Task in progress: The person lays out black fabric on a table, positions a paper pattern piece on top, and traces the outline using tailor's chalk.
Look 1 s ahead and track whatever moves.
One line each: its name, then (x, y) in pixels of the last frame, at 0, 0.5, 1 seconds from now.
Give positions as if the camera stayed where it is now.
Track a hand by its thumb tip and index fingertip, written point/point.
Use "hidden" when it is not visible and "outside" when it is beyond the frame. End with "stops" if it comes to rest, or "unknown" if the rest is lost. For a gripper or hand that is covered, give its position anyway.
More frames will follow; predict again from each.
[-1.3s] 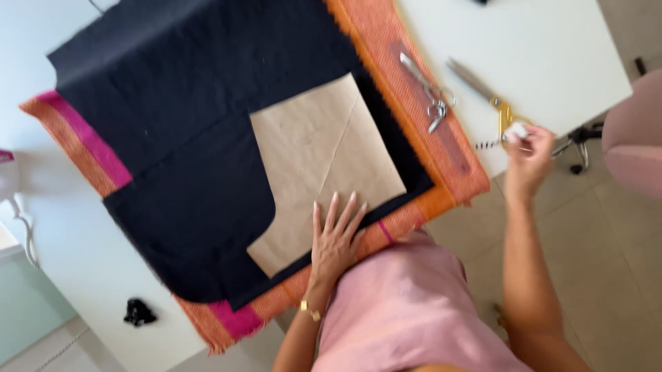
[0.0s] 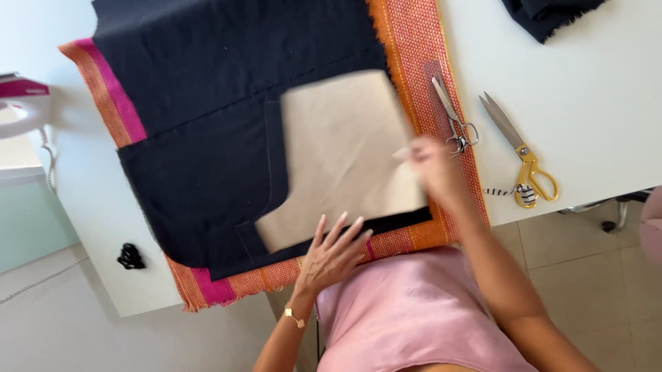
brown paper pattern piece: (343, 157) (572, 103) (643, 91)
white tailor's chalk: (402, 154) (534, 147) outside
left hand: (362, 253)/(371, 231) (379, 251)/(390, 240) (431, 202)/(451, 180)
right hand: (410, 153)/(415, 152) (603, 134)/(611, 125) outside

